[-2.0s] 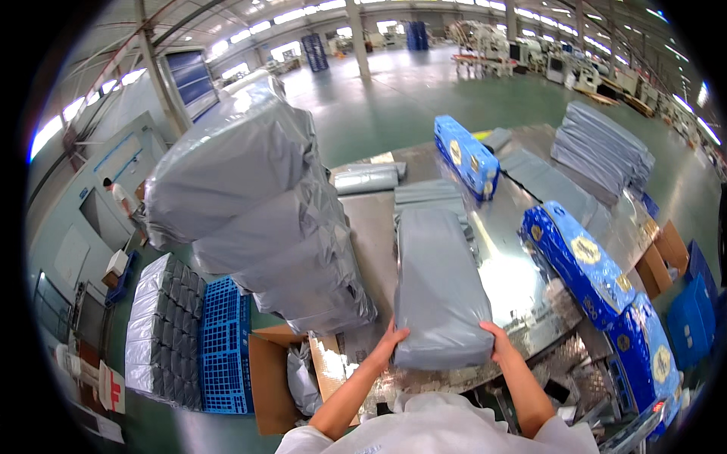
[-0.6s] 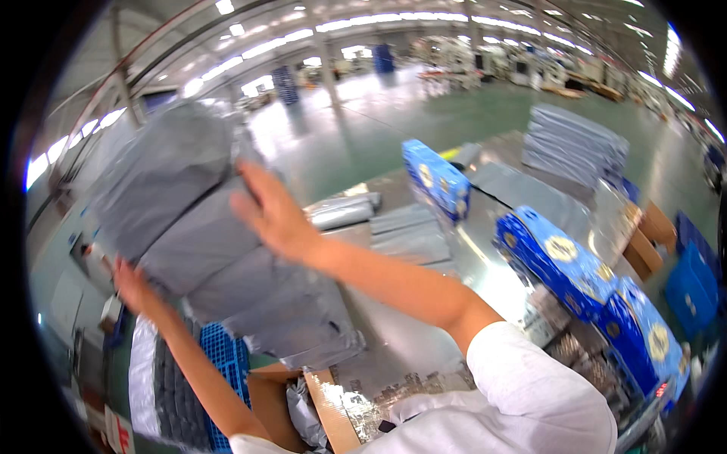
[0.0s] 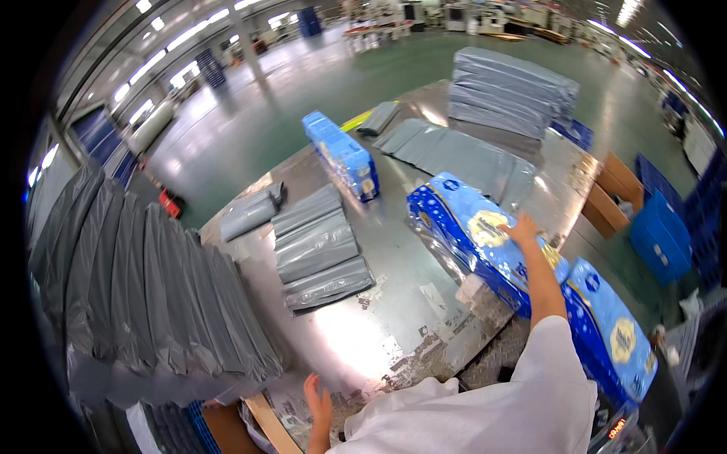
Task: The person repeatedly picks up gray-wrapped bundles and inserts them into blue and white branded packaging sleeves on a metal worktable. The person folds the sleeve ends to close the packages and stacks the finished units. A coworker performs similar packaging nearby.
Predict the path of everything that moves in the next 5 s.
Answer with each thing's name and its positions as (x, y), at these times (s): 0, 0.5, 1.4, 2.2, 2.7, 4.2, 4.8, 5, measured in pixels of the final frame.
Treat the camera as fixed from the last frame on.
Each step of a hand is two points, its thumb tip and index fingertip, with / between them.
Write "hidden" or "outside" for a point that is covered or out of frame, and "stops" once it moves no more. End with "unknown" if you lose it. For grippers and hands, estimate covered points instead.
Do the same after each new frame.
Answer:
blue tissue pack: (483, 238) (447, 250) (392, 255) (340, 322) (338, 360) (384, 411) hidden hidden
gray plastic mailer bag: (327, 284) (327, 284) (329, 274) (310, 294) (328, 283) (360, 329) (344, 308) (344, 308)
left hand: (326, 390)/(319, 378) (352, 348)/(350, 337) (320, 280)/(319, 277) (310, 311)/(308, 304) (309, 310)/(310, 299) (354, 419)/(353, 418) (354, 421)/(351, 431) (370, 403)/(367, 404)
right hand: (498, 232)/(517, 217) (459, 274)/(466, 248) (424, 293)/(429, 253) (389, 333)/(387, 324) (391, 345)/(394, 348) (426, 389)/(431, 388) (423, 387)/(433, 387) (420, 383)/(428, 382)

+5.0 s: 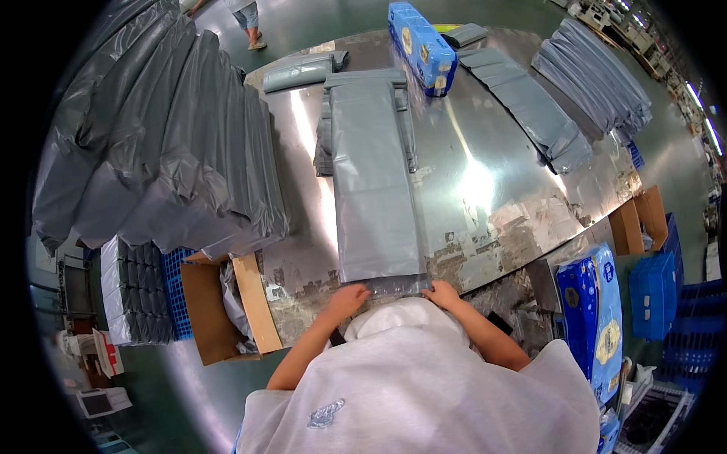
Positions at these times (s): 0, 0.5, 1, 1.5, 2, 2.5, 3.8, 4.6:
gray plastic mailer bag: (375, 187) (375, 186) (376, 191) (372, 179) (374, 168) (363, 155) (293, 142) (285, 139)
left hand: (370, 295)/(365, 296) (379, 294)/(377, 291) (247, 319)/(240, 309) (334, 281)/(346, 272) (341, 232)/(344, 235) (330, 199)/(335, 197) (221, 245)/(242, 232) (209, 222)/(232, 214)
right hand: (423, 292)/(430, 294) (426, 289)/(423, 294) (443, 289)/(441, 278) (435, 268)/(421, 263) (418, 223)/(418, 229) (406, 196)/(397, 199) (316, 182)/(333, 168) (351, 180)/(369, 158)

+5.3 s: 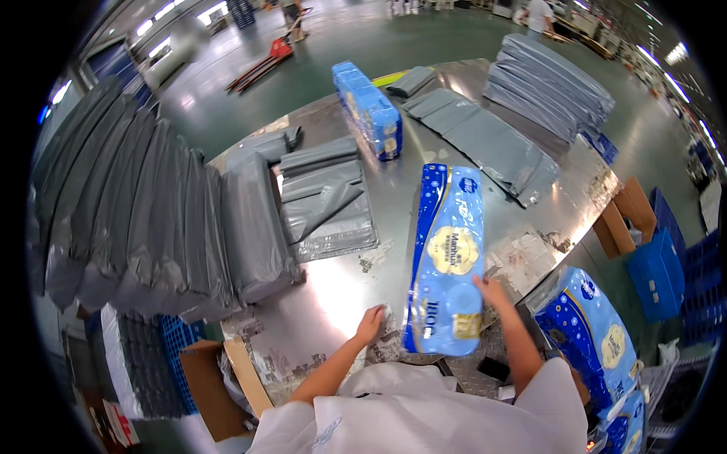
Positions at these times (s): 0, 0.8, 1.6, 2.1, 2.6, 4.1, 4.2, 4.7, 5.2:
blue tissue pack: (448, 259) (430, 268) (423, 251) (384, 248) (358, 276) (368, 285) (374, 307) (404, 365) hidden
gray plastic mailer bag: (324, 212) (324, 212) (347, 223) (333, 226) (337, 211) (351, 216) (360, 230) (378, 272) (364, 246)
left hand: (382, 312)/(381, 305) (366, 288)/(357, 273) (351, 254)/(350, 246) (350, 253)/(350, 241) (324, 250)/(319, 232) (327, 260)/(328, 263) (344, 289)/(345, 290) (382, 379)/(379, 377) (350, 373)/(347, 378)
right hand: (478, 276)/(480, 283) (472, 300)/(463, 294) (475, 297)/(466, 296) (439, 309)/(434, 295) (401, 232)/(401, 228) (397, 232)/(402, 233) (408, 259)/(412, 257) (459, 353)/(458, 348) (439, 342)/(448, 342)

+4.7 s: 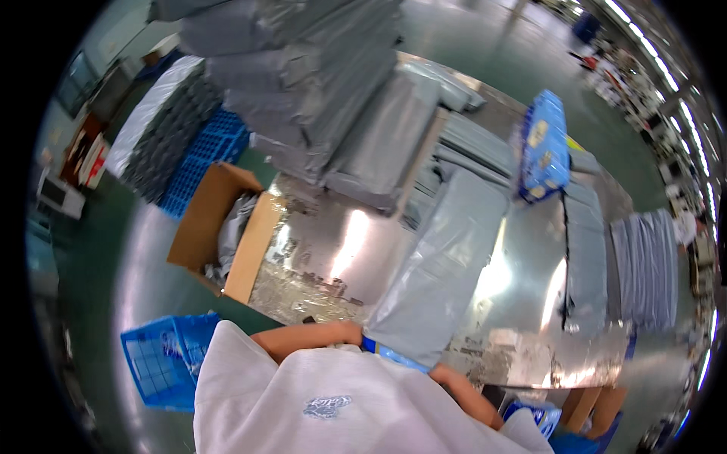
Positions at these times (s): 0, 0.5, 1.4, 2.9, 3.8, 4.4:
gray plastic mailer bag: (441, 267) (453, 239) (446, 236) (460, 219) (396, 117) (396, 117)
blue tissue pack: (532, 417) (532, 417) (532, 417) (532, 417) (549, 343) (489, 314)
left hand: (359, 344)/(356, 340) (344, 318)/(334, 318) (225, 278)/(215, 263) (413, 251)/(412, 233) (330, 228)/(332, 212) (423, 298)/(424, 303)
right hand: (425, 378)/(427, 373) (426, 358)/(429, 364) (429, 355)/(426, 351) (469, 279)/(461, 274) (530, 287)/(545, 283) (499, 337)/(484, 346)

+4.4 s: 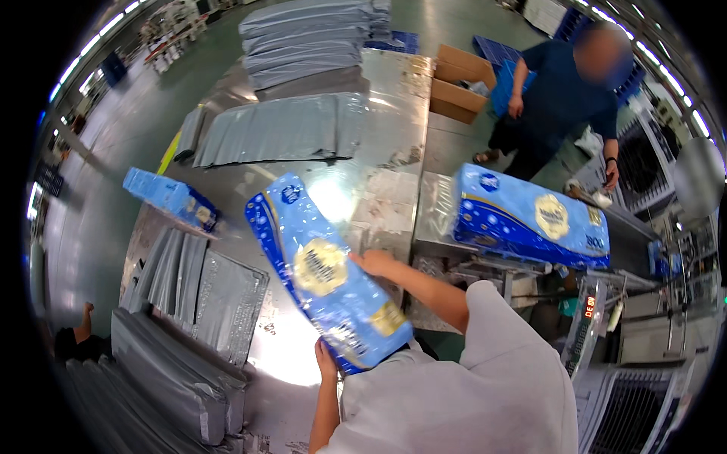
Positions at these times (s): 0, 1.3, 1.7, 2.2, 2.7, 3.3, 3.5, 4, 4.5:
blue tissue pack: (326, 272) (269, 324) (261, 327) (246, 314) (286, 336) (286, 336) (286, 336) (292, 349) (307, 356)
gray plastic mailer bag: (190, 278) (190, 278) (190, 278) (190, 278) (190, 278) (190, 278) (190, 278) (190, 278) (224, 295)
left hand: (317, 344)/(324, 337) (311, 379)/(295, 374) (272, 371)/(271, 362) (221, 345)/(222, 342) (228, 344)/(230, 348) (281, 372)/(279, 377) (255, 366)/(245, 368) (206, 327)/(206, 324) (217, 342)/(217, 334)
right hand: (351, 257)/(366, 265) (309, 323)/(303, 311) (294, 331)/(290, 311) (276, 297)/(279, 296) (257, 279)/(258, 270) (315, 303)/(314, 293) (292, 286)/(291, 271) (268, 321)/(262, 296) (240, 280)/(237, 276)

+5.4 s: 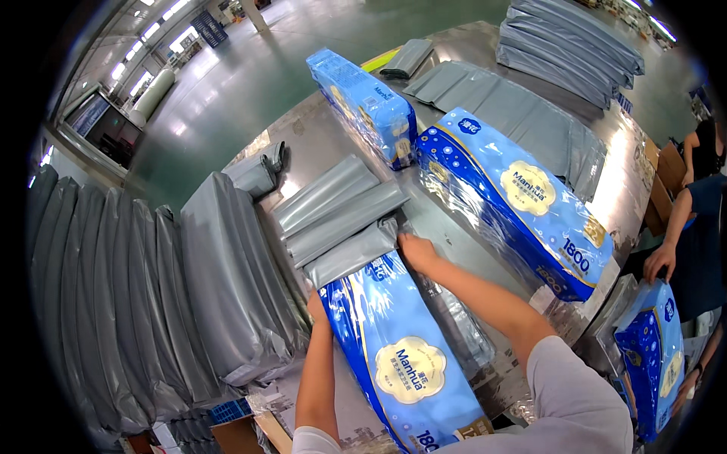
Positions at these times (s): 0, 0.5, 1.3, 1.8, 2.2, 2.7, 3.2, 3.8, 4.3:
blue tissue pack: (400, 358) (422, 387) hidden hidden hidden hidden hidden hidden hidden
gray plastic mailer bag: (352, 252) (380, 291) (392, 305) (389, 304) (397, 295) (386, 301) (387, 282) (376, 273) (217, 264)
left hand: (326, 290)/(322, 291) (374, 386)/(372, 386) (385, 451)/outside (470, 415)/(468, 410) outside (384, 430)/(405, 420) (370, 398)/(374, 400) (357, 380)/(355, 358) (201, 394)/(201, 379)
right hand: (405, 247)/(404, 241) (464, 353)/(466, 352) (485, 413)/(498, 403) (470, 406)/(465, 408) (492, 393)/(487, 393) (487, 398)/(461, 405) (473, 351)/(479, 354) (441, 339)/(431, 333) (252, 351)/(260, 317)

